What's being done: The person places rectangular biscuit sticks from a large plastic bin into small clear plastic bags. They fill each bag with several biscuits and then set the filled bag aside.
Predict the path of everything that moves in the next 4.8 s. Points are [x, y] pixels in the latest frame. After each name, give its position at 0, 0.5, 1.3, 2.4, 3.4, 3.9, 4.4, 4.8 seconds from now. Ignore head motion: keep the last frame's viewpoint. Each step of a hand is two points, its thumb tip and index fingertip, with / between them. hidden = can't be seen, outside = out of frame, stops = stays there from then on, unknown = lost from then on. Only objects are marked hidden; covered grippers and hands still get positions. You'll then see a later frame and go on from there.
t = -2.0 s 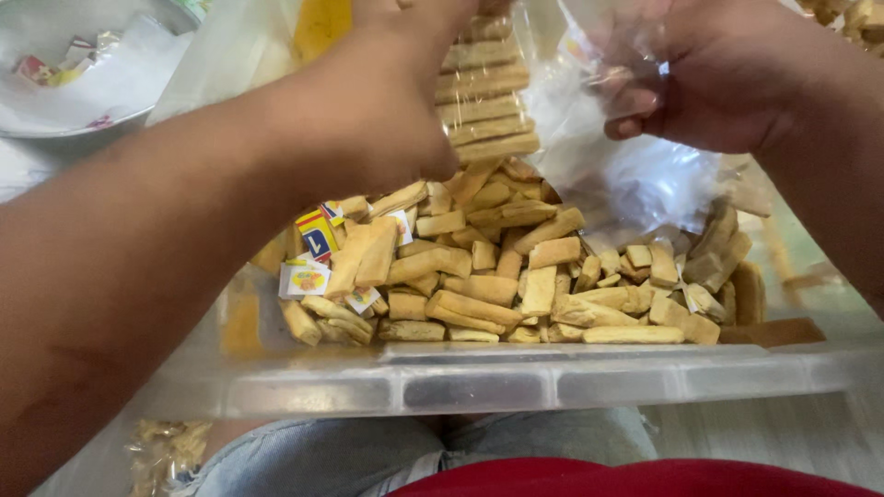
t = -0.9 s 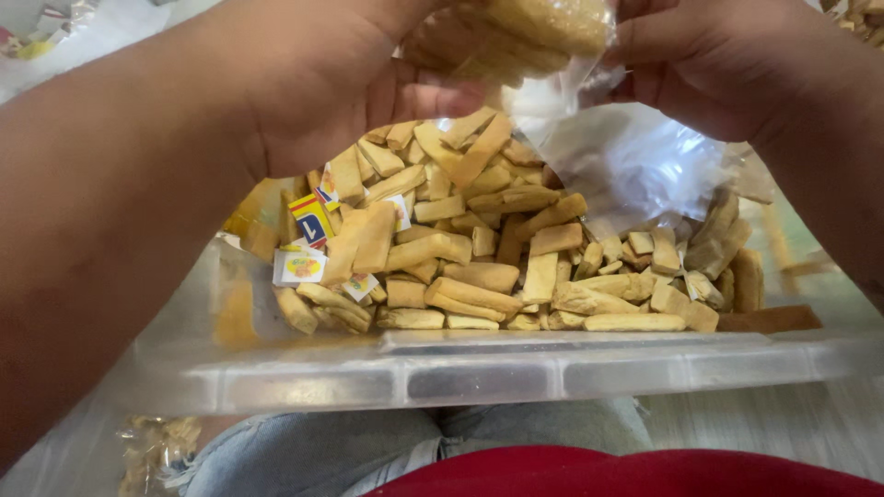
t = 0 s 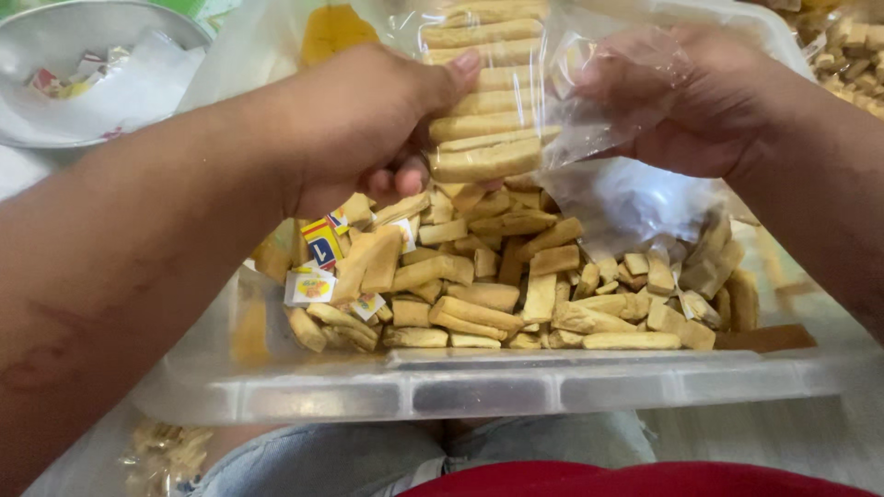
clear bag of biscuit sticks: [500, 94] [502, 98] [506, 115] [497, 90] [494, 73] [490, 74] [493, 90] [498, 86]
small paper label: [572, 61] [561, 112] [552, 140] [543, 99] [547, 65] [546, 51] [523, 87] [530, 111]
left hand: [474, 68]/[463, 144] [487, 65]/[450, 116] [489, 88]/[450, 145] [510, 83]/[491, 22] [513, 81]/[478, 79] [519, 79]/[497, 61] [511, 91]/[487, 33] [522, 104]/[515, 67]
right hand: [591, 71]/[571, 74] [582, 100]/[580, 106] [576, 122]/[571, 129] [558, 98]/[550, 93] [554, 61]/[548, 74] [564, 50]/[552, 68] [538, 93]/[536, 104] [542, 88]/[549, 94]

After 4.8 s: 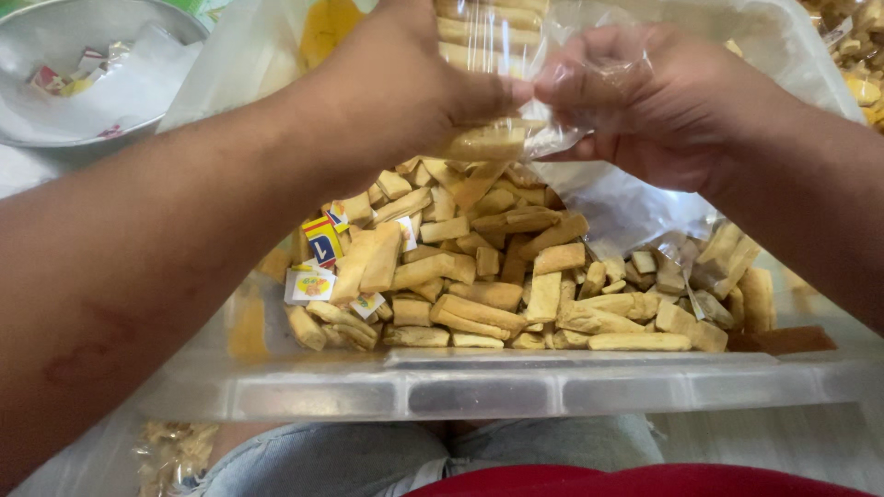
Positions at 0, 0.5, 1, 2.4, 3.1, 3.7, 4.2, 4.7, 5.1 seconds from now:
small clear plastic bag: hidden hidden hidden [569, 61] [559, 21] [539, 31] [586, 59] [589, 60] [583, 67]
left hand: [524, 94]/[517, 56] [551, 118]/[517, 52] [200, 288]/[172, 275] [538, 62]/[530, 63] [492, 22]/[483, 32] outside/[510, 26] [533, 90]/[500, 42] [548, 33]/[533, 28] [554, 48]/[557, 51]
right hand: [545, 78]/[552, 85] [566, 99]/[531, 101] [598, 92]/[606, 53] [575, 78]/[560, 19] [644, 12]/[663, 7] outside/[609, 33] [564, 18]/[558, 20] [559, 1]/[535, 4] outside/[556, 21]

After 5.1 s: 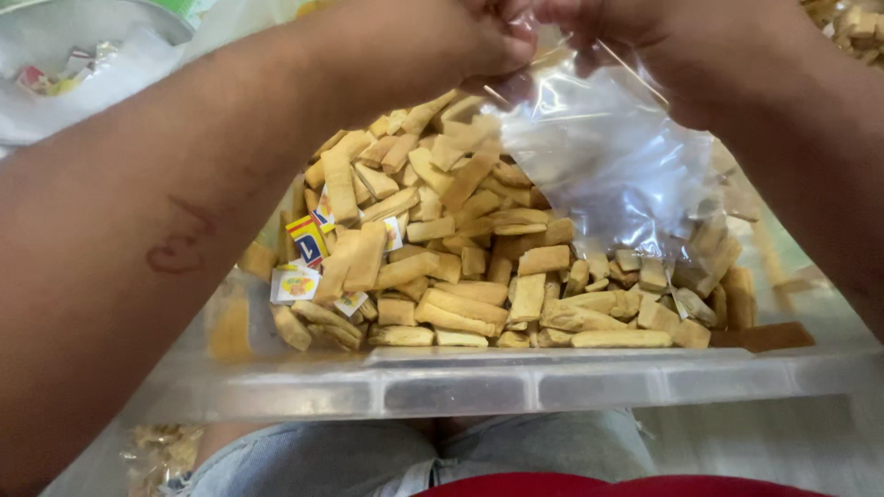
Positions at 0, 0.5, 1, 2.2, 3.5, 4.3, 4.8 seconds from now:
small clear plastic bag: [566, 69] [507, 58] [560, 76] hidden [357, 213] [362, 215] [434, 124]
left hand: [537, 50]/[540, 53] outside/[474, 4] outside/[495, 49] [502, 51]/[526, 69] [403, 131]/[423, 174] [408, 146]/[436, 182] outside/[411, 15]
right hand: outside/[540, 23] [551, 0]/[539, 20] outside [485, 226]/[452, 127] [375, 177]/[351, 163] [435, 168]/[430, 158] [518, 129]/[516, 111]

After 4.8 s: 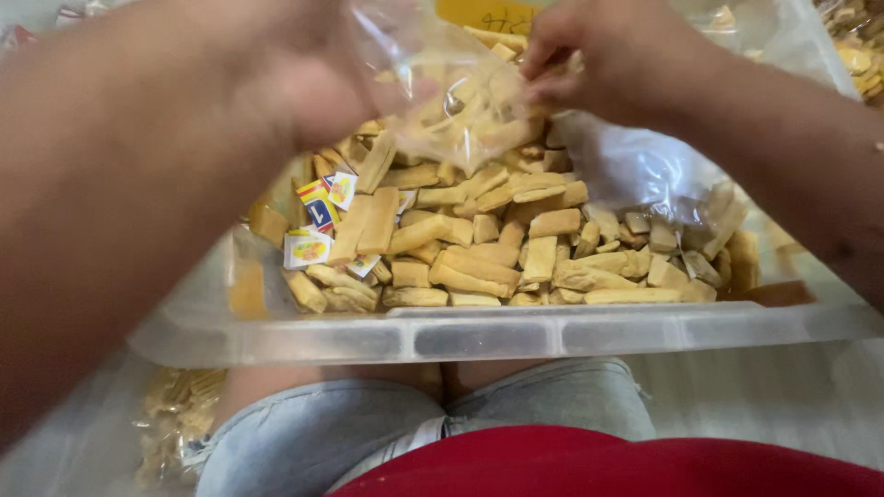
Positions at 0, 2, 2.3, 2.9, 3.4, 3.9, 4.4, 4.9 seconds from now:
small clear plastic bag: [449, 90] hidden [424, 36] [420, 9] [483, 136] [472, 67] [481, 67] [492, 31]
small bunch of biscuit sticks: hidden hidden hidden hidden [500, 64] [548, 56] [608, 16] [608, 6]
right hand: [533, 98]/[532, 80] [393, 162]/[359, 148] [409, 172]/[370, 160] [476, 126]/[438, 80] [506, 147]/[494, 54] [550, 67]/[544, 58] outside/[613, 21] outside/[615, 13]

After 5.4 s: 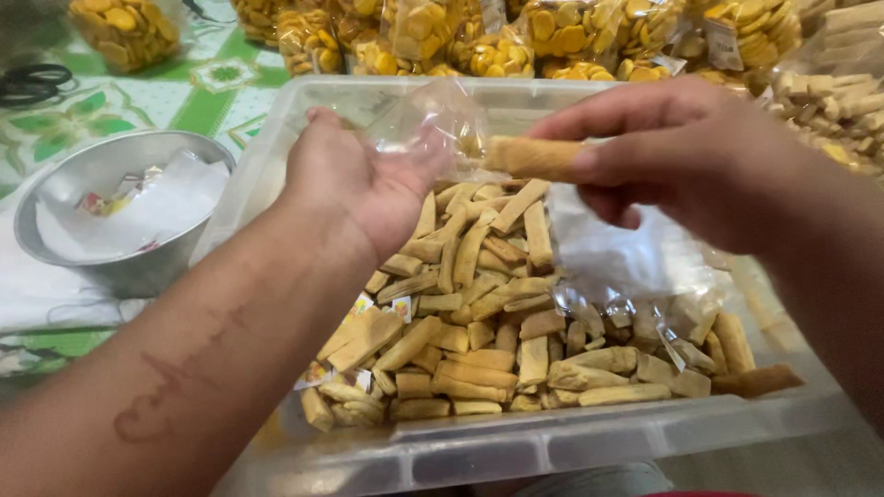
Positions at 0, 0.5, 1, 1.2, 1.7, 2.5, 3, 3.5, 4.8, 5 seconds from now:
small clear plastic bag: [431, 131] [469, 174] [469, 155] [461, 154] [481, 154] [536, 176] [520, 184] [443, 125] [497, 156] [479, 149]
small bunch of biscuit sticks: [536, 159] [483, 180] [464, 161] [426, 141] [443, 162] [488, 207] [470, 220] [404, 155] [446, 194] [442, 189]
biscuit stick: hidden hidden hidden hidden hidden hidden hidden [525, 233] [471, 147] [463, 142]
left hand: [317, 110]/[380, 129] [430, 144]/[452, 151] [419, 131]/[435, 140] [466, 127]/[486, 133] [446, 129]/[470, 137] [471, 150]/[504, 172] [479, 159]/[502, 170] [395, 106]/[413, 119] [448, 127]/[471, 138] [441, 125]/[458, 140]
right hand: [578, 164]/[533, 146] [486, 201]/[489, 151] [472, 200]/[475, 147] [473, 168]/[487, 119] [472, 193]/[456, 149] [538, 204]/[506, 133] [516, 226]/[492, 170] [540, 269]/[514, 239] [506, 157]/[490, 137] [507, 174]/[494, 132]

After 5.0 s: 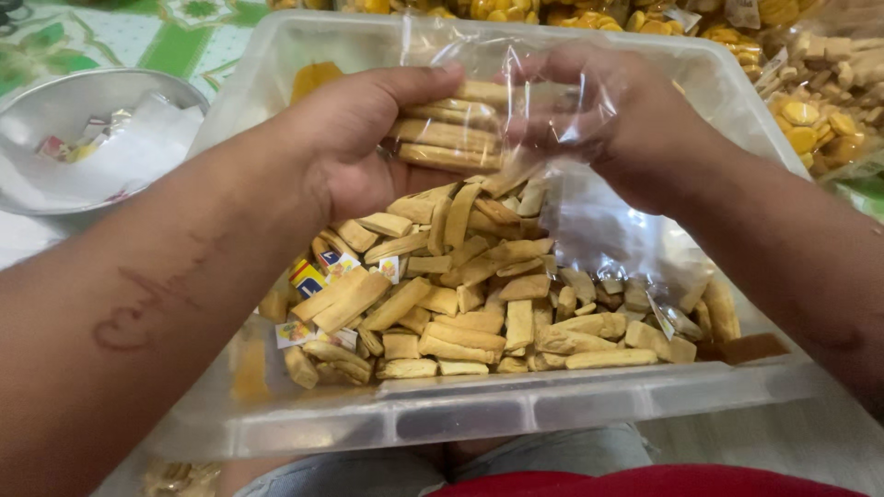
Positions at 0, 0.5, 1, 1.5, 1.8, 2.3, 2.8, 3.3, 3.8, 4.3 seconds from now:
small clear plastic bag: [490, 99] [469, 114] [464, 93] [459, 88] [454, 77] [506, 104] [447, 83] [444, 79] [478, 96] [491, 130]
small bunch of biscuit sticks: [447, 144] [436, 147] [417, 128] [408, 128] [410, 119] [449, 153] [401, 123] [399, 117] [431, 141] [444, 188]
biscuit stick: [472, 92] [476, 99] [441, 79] [425, 78] [423, 67] [472, 99] [411, 68] [404, 61] [432, 81] [457, 133]
biscuit stick: hidden hidden hidden [555, 110] [559, 64] [488, 78] [424, 45] [416, 37] [449, 56] [481, 114]
biscuit stick: hidden hidden hidden hidden hidden hidden hidden [552, 106] [543, 33] [477, 87]
left hand: [450, 69]/[468, 90] [453, 72]/[465, 96] [419, 56]/[434, 81] [401, 48]/[420, 78] [398, 36]/[415, 66] [460, 56]/[475, 82] [403, 23]/[415, 54] [391, 23]/[405, 49] [419, 37]/[446, 62] [472, 80]/[488, 102]
right hand: [520, 126]/[507, 82] [492, 166]/[540, 129] [547, 125]/[546, 124] [563, 125]/[562, 105] [607, 50]/[587, 39] [530, 97]/[515, 76] [528, 168]/[511, 156] [553, 114]/[553, 92] [590, 46]/[593, 43] [547, 99]/[527, 78]

